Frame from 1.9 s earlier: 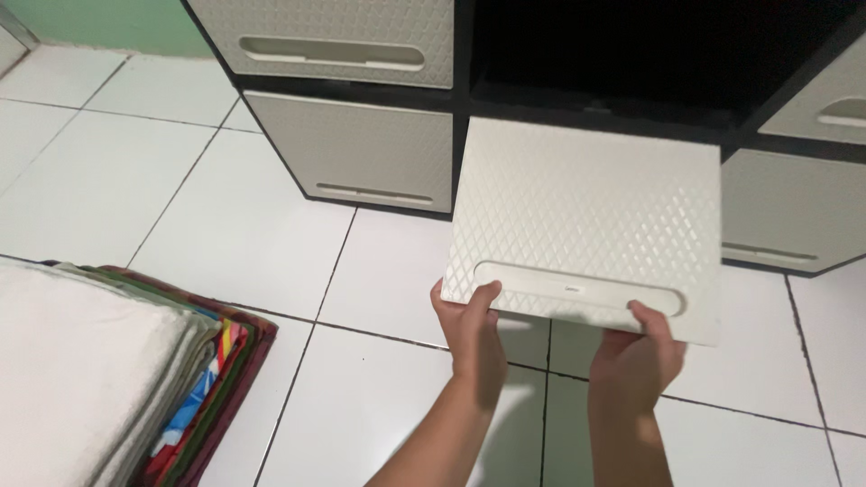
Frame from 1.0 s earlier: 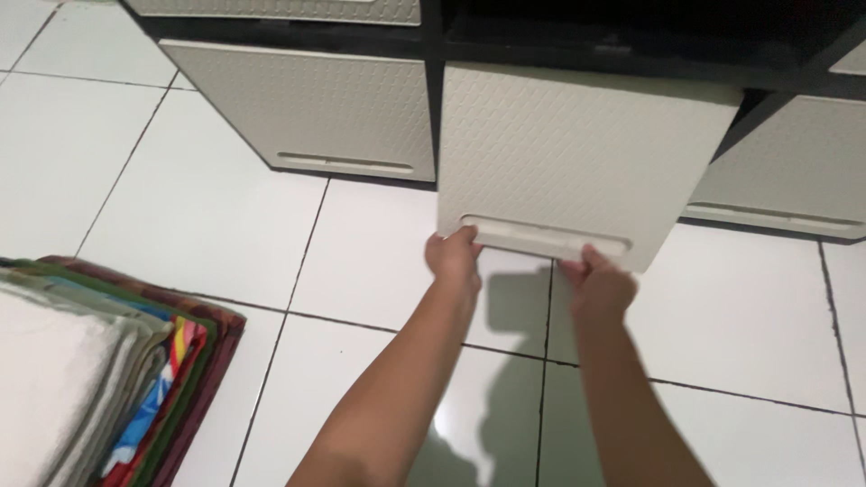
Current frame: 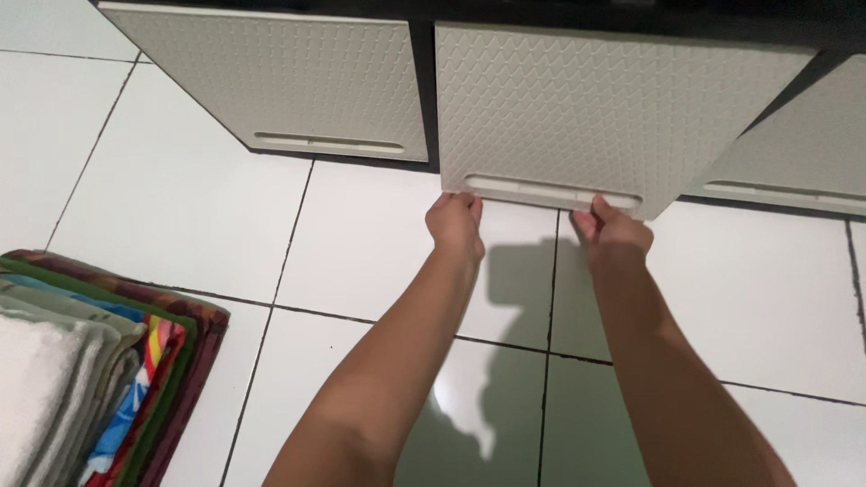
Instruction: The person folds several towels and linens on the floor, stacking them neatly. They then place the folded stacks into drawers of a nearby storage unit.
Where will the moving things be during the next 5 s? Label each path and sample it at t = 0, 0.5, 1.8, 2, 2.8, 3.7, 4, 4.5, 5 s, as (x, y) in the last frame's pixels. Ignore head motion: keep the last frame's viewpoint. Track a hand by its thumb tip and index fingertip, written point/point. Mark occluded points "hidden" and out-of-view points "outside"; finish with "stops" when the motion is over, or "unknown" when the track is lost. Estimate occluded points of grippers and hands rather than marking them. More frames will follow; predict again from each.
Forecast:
cream textured cabinet flap door: (593, 122) (600, 114) (585, 94) stops
stack of folded towels with white top: (61, 379) (61, 379) (61, 379) (61, 379) (61, 379) (49, 359) (99, 346) (277, 350) (407, 334)
left hand: (470, 193)/(462, 177) (488, 174)/(449, 171) (329, 178)/(312, 168) (187, 222)/(179, 202) outside outside outside (75, 467)/(161, 425) (252, 395)/(313, 376)
right hand: (599, 201)/(599, 204) (614, 169)/(605, 169) (514, 152)/(529, 142) (385, 157)/(405, 136) outside outside/(53, 330) (47, 348)/(118, 334) (305, 359)/(336, 359) (486, 349)/(476, 368)

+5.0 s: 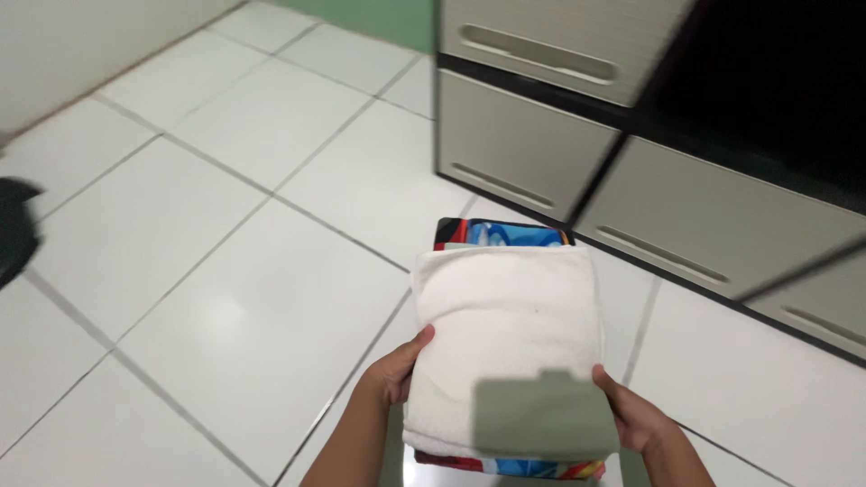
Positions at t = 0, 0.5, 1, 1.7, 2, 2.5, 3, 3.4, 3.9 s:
stack of folded towels with white top: (507, 349) (563, 380) (669, 372) outside outside outside outside outside (863, 105)
left hand: (430, 324)/(450, 340) (503, 334)/(515, 342) (607, 306)/(655, 317) (839, 145)/outside (833, 154)/outside (785, 132)/(822, 155) (705, 125)/(747, 121) (723, 123)/(722, 135) (711, 120)/(687, 110)
right hand: (594, 367)/(571, 389) (654, 403)/(622, 415) (750, 412)/(700, 411) outside outside outside outside outside (844, 189)/(838, 181)

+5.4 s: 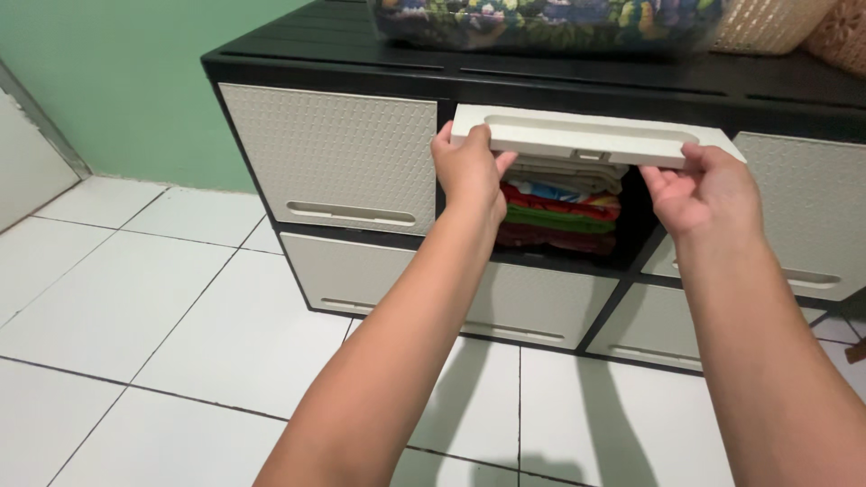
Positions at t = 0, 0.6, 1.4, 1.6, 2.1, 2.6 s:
cream textured cabinet flap door: (593, 135) (615, 164) (576, 211) (569, 199) (572, 185) (568, 182)
left hand: (482, 126)/(457, 121) (470, 180)/(440, 166) (460, 255)/(458, 236) (458, 247)/(452, 231) (466, 236)/(455, 221) (462, 226)/(434, 228)
right hand: (691, 146)/(679, 135) (746, 209)/(740, 188) (672, 289)/(650, 270) (641, 284)/(625, 273) (630, 266)/(624, 258) (613, 260)/(612, 266)

